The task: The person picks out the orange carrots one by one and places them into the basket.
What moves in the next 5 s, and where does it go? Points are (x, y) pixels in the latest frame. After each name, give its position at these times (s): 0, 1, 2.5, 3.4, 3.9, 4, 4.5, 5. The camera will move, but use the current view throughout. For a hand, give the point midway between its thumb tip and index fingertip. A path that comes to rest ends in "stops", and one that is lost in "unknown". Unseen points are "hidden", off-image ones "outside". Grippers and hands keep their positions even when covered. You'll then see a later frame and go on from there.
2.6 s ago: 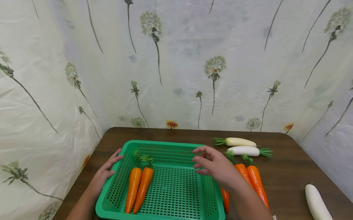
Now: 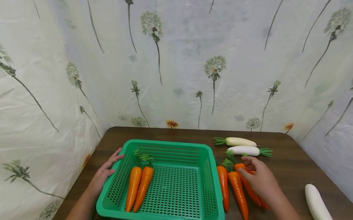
orange carrot with green top: (258, 185) (258, 185) (258, 185) (256, 181) (253, 181) (252, 181) (246, 180) (238, 180)
right hand: (243, 161) (254, 167) (259, 167) (259, 163) (256, 162) (256, 162) (250, 162) (241, 162)

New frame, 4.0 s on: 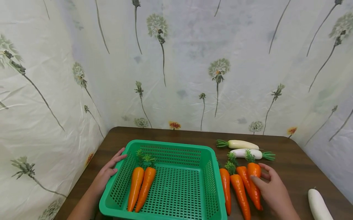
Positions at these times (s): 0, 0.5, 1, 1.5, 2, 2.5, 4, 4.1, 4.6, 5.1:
orange carrot with green top: (255, 184) (249, 183) (240, 183) (235, 185) (229, 185) (225, 184) (199, 179) (197, 179) (187, 179) (179, 176)
right hand: (258, 165) (253, 165) (244, 165) (240, 166) (235, 166) (228, 163) (204, 159) (202, 159) (192, 159) (185, 157)

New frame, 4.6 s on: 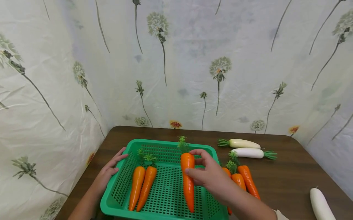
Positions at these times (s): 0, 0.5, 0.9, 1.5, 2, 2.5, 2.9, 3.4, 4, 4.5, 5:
orange carrot with green top: (189, 179) (180, 176) (175, 172) (165, 167) (160, 165) (159, 169) (159, 172) (160, 175) (159, 180) (159, 182) (157, 186)
right hand: (193, 158) (186, 156) (181, 153) (172, 149) (167, 149) (166, 153) (167, 156) (167, 159) (167, 163) stops

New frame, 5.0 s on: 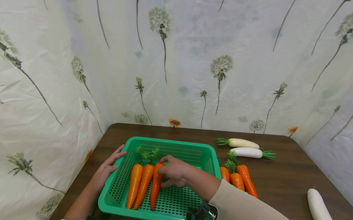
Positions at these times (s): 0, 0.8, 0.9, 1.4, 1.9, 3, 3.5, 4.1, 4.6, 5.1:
right hand: (166, 165) (165, 165) (164, 165) (164, 161) (171, 154) (205, 155) (222, 155) (231, 160) (241, 164) (248, 168)

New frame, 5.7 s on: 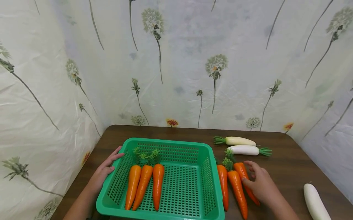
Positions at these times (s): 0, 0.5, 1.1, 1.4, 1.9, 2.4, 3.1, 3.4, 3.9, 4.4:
orange carrot with green top: (246, 182) (246, 181) (246, 181) (246, 181) (247, 180) (244, 175) (241, 173) (238, 171) (231, 169) (222, 166)
right hand: (247, 167) (247, 168) (246, 169) (246, 169) (248, 167) (247, 163) (245, 161) (244, 159) (238, 154) (229, 150)

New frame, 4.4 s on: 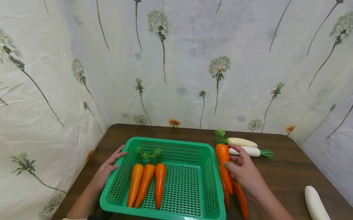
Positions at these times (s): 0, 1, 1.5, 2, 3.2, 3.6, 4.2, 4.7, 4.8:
orange carrot with green top: (224, 166) (203, 164) (190, 163) (182, 162) (172, 158) (168, 160) (168, 166) (168, 174) (169, 175)
right hand: (231, 150) (210, 149) (196, 148) (188, 148) (179, 144) (176, 145) (174, 153) (174, 161) (173, 161)

